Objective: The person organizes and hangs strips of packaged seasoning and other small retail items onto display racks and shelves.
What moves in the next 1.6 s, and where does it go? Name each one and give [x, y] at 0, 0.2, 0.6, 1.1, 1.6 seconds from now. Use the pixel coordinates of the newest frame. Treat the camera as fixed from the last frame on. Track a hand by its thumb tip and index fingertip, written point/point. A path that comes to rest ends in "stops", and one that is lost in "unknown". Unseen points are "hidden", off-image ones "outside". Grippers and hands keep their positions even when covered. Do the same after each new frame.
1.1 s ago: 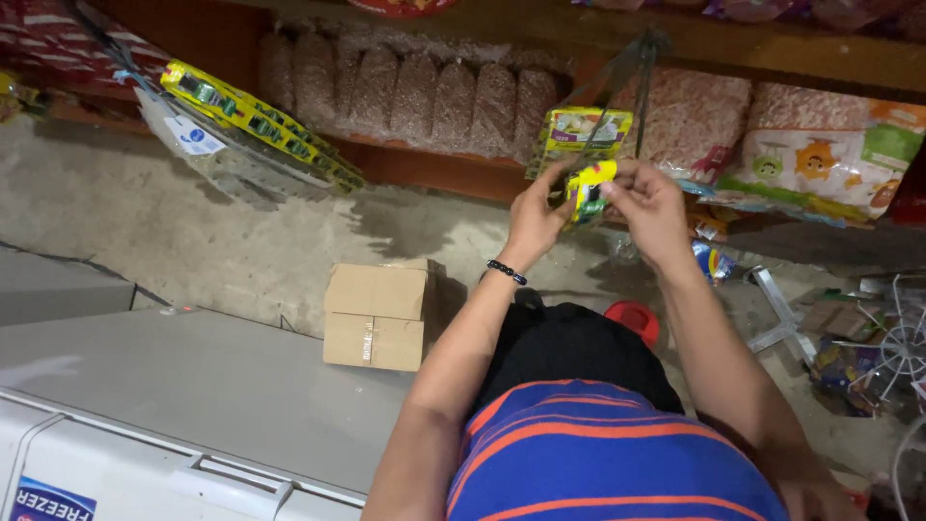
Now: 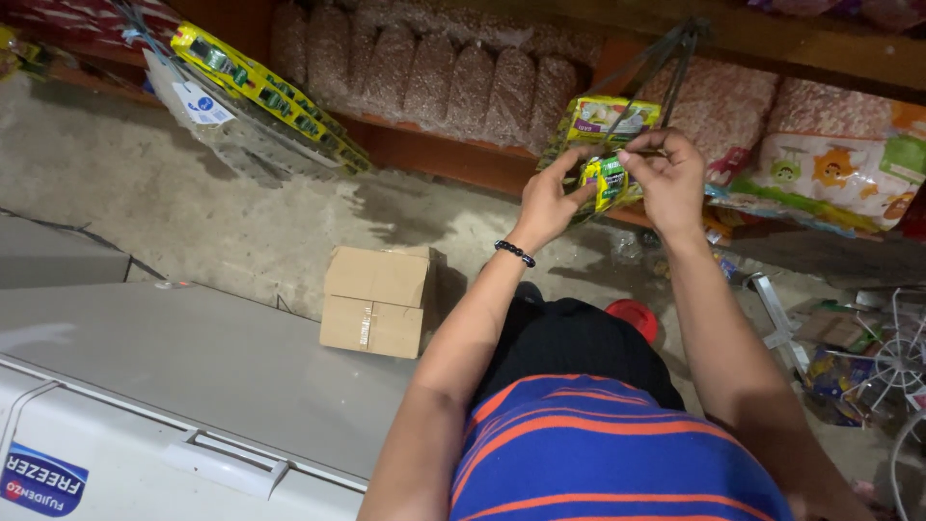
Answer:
left hand: [595, 188]/[589, 148] [596, 186]/[588, 146] [605, 180]/[591, 142] [612, 178]/[599, 138] [610, 176]/[585, 127]

